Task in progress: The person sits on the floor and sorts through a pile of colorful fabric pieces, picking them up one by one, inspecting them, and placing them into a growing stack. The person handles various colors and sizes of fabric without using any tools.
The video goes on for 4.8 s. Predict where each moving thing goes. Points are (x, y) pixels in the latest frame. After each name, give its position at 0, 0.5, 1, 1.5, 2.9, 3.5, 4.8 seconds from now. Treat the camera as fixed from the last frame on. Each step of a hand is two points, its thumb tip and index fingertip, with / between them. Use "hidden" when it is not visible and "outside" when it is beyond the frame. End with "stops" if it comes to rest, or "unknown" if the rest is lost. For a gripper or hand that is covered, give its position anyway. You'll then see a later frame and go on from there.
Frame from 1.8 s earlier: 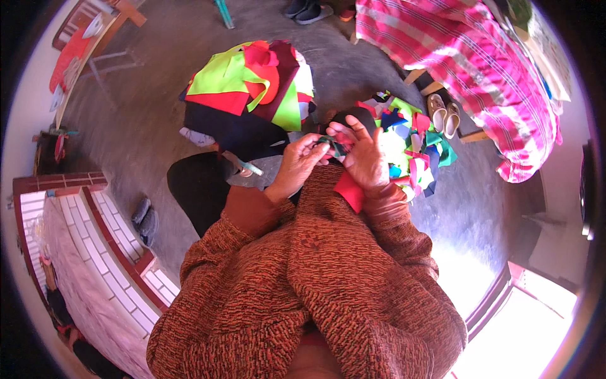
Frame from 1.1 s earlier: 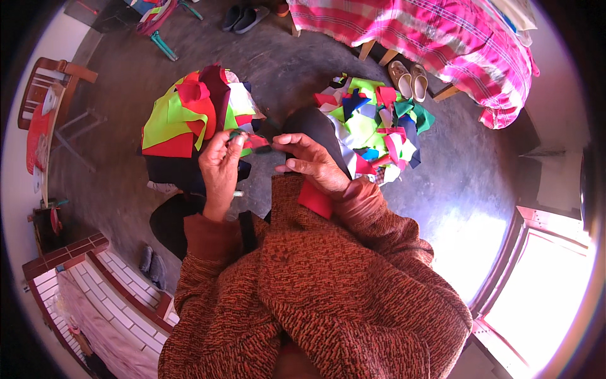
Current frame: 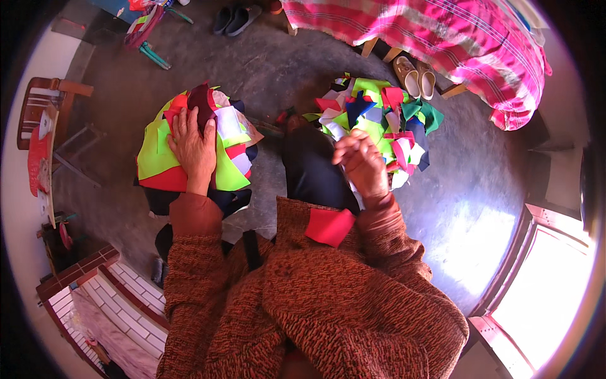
large neon green fabric piece: hidden hidden hidden hidden (283, 174) (285, 185) (188, 188)
left hand: (211, 121)/(194, 107) (212, 125)/(196, 109) (212, 128)/(196, 111) (212, 123)/(197, 108) (315, 199)/(290, 168) (281, 189)/(283, 171) (183, 184)/(158, 173)
right hand: (367, 145)/(353, 132) (352, 150)/(353, 129) (360, 152)/(359, 150) (384, 151)/(386, 139) (334, 148)/(324, 132) (323, 151)/(314, 148) (332, 143)/(327, 126)

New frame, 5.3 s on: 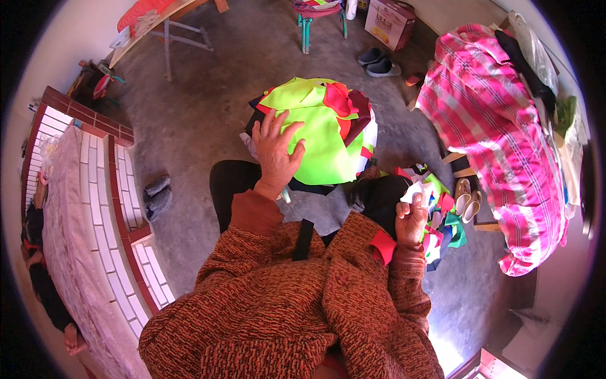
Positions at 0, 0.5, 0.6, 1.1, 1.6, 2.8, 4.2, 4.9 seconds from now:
white fabric strip: (417, 193) (403, 192) (402, 193) (384, 194) (345, 177) (361, 143) hidden hidden
narrow neon green fabric strip: (329, 130) (329, 130) (329, 130) (329, 130) (329, 130) (329, 130) (329, 130) (316, 92)
left hand: (298, 142)/(296, 124) (294, 141)/(290, 126) (319, 149)/(318, 137) (377, 206)/(375, 188) (339, 179)/(352, 170) (326, 143)/(324, 128) (324, 144)/(321, 135) (326, 146)/(322, 135)
right hand: (421, 196)/(422, 183) (408, 195)/(404, 189) (403, 196)/(401, 189) (366, 207)/(373, 183) (365, 207)/(379, 181) (359, 118)/(360, 106) (350, 118)/(353, 115) (327, 93)/(328, 93)

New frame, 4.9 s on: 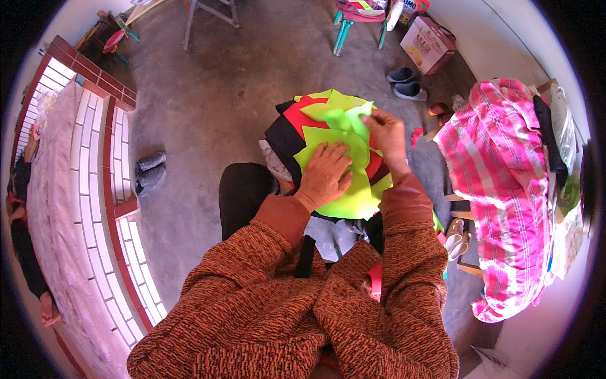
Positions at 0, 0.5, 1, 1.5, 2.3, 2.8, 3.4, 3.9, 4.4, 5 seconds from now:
narrow neon green fabric strip: (354, 116) (368, 121) (401, 124) (401, 144) (413, 199) (410, 206) (408, 207) (444, 163) (400, 157) (400, 157)
angular neon green fabric piece: (329, 111) (341, 113) (378, 130) (382, 168) (394, 103) (335, 110) (327, 111) stops
left hand: (348, 174)/(348, 162) (346, 171)/(346, 159) (348, 170)/(346, 155) (370, 175)/(372, 146) (370, 84)/(384, 73) (307, 114)/(313, 109) (354, 149)/(361, 125) (357, 154)/(365, 128) (353, 150)/(362, 128) (352, 147)/(360, 126)
right hand: (363, 117)/(363, 117) (375, 116)/(374, 121) (412, 120)/(400, 115) (407, 141)/(393, 133) (421, 191)/(415, 195) (420, 203)/(416, 202) (421, 205)/(417, 204) (456, 158)/(451, 155) (439, 232)/(437, 229) (381, 247)/(402, 244)

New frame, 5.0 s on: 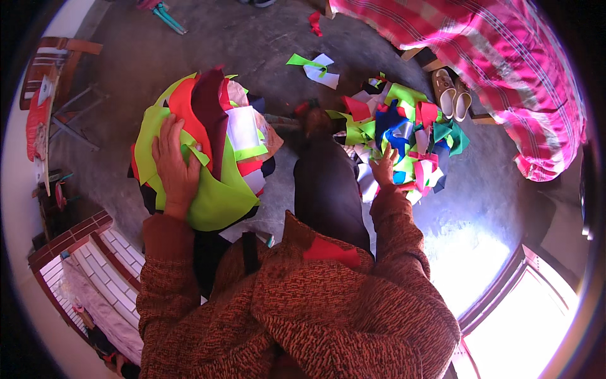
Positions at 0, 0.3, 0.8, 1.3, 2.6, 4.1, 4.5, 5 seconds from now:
red and green plaid fabric scrap: (305, 107) (305, 107) (305, 107) (305, 107) hidden (306, 94) (300, 54) (307, 55)
squarish neon green fabric piece: hidden hidden (397, 150) (412, 149) (253, 246) (235, 244) (228, 212) (221, 185)
pale lilac fabric piece: hidden hidden hidden (400, 180) (285, 263) hidden (260, 221) (193, 167)
blue fabric scrap: hidden hidden hidden hidden hidden (208, 260) (204, 217) hidden
left hand: (196, 145)/(182, 120) (196, 145)/(182, 120) (200, 140)/(184, 117) (202, 136)/(185, 115) (245, 227)/(239, 203) (223, 247)/(217, 241) (217, 204)/(209, 199) (211, 175)/(198, 167)
right hand: (369, 162)/(391, 142) (391, 156)/(394, 150) (416, 151)/(419, 149) (455, 147)/(446, 135) (307, 199)/(294, 192) (308, 93)/(316, 76) (314, 101)/(317, 91) (314, 122)/(305, 112)

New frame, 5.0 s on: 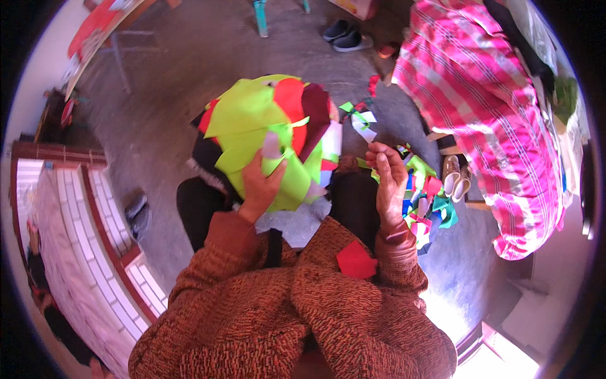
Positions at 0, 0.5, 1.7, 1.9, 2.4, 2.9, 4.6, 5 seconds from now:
squarish neon green fabric piece: (289, 172) (290, 203) (307, 244) (313, 245) (307, 224) (233, 222) (252, 220) (252, 220)
pale lilac fabric piece: (272, 146) (266, 148) (329, 191) (337, 191) (339, 189) (336, 220) (338, 222) (333, 214)
small neon green fabric piece: hidden hidden hidden hidden (342, 236) (353, 236) (357, 234) (349, 228)
left hand: (285, 160)/(275, 149) (297, 174)/(291, 150) (317, 212)/(312, 197) (314, 214)/(303, 209) (288, 198)/(274, 198) (223, 170)/(218, 153) (308, 188)/(313, 180) (329, 213)/(328, 196)
right hand: (380, 155)/(374, 148) (329, 209)/(327, 177) (340, 193)/(331, 189) (342, 189)/(327, 189) (359, 182)/(348, 178) (361, 188)/(347, 173) (364, 192)/(349, 173) (362, 187)/(342, 175)

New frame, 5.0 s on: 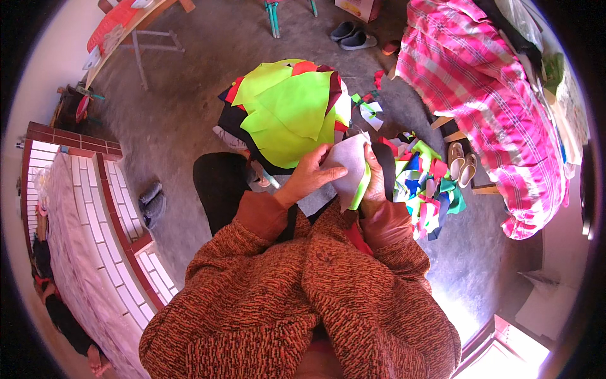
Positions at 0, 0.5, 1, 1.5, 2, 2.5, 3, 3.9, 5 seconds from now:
pale lilac fabric piece: (347, 168) (334, 160) (341, 159) (342, 152) (319, 147) (293, 79) (293, 88) (288, 89) (288, 89)
small neon green fabric piece: (362, 188) (341, 188) (349, 186) (339, 184) (341, 180) (342, 183) (343, 181) (343, 175) (349, 172)
blue fabric scrap: hidden hidden hidden hidden (324, 187) (326, 182) (327, 178) (323, 181) (293, 132)
left hand: (343, 167)/(342, 155) (325, 147)/(327, 137) (331, 158)/(332, 144) (339, 163)/(332, 154) (308, 141)/(317, 145) (279, 66)/(285, 57) (286, 89)/(276, 73) (333, 156)/(333, 142) (288, 125)/(295, 113)
right hand: (371, 147)/(352, 140) (350, 164)/(345, 135) (347, 161)/(344, 139) (339, 161)/(339, 153) (343, 161)/(341, 154) (344, 162)/(342, 157) (345, 162)/(341, 154) (347, 156)/(343, 143) (348, 154)/(348, 140)

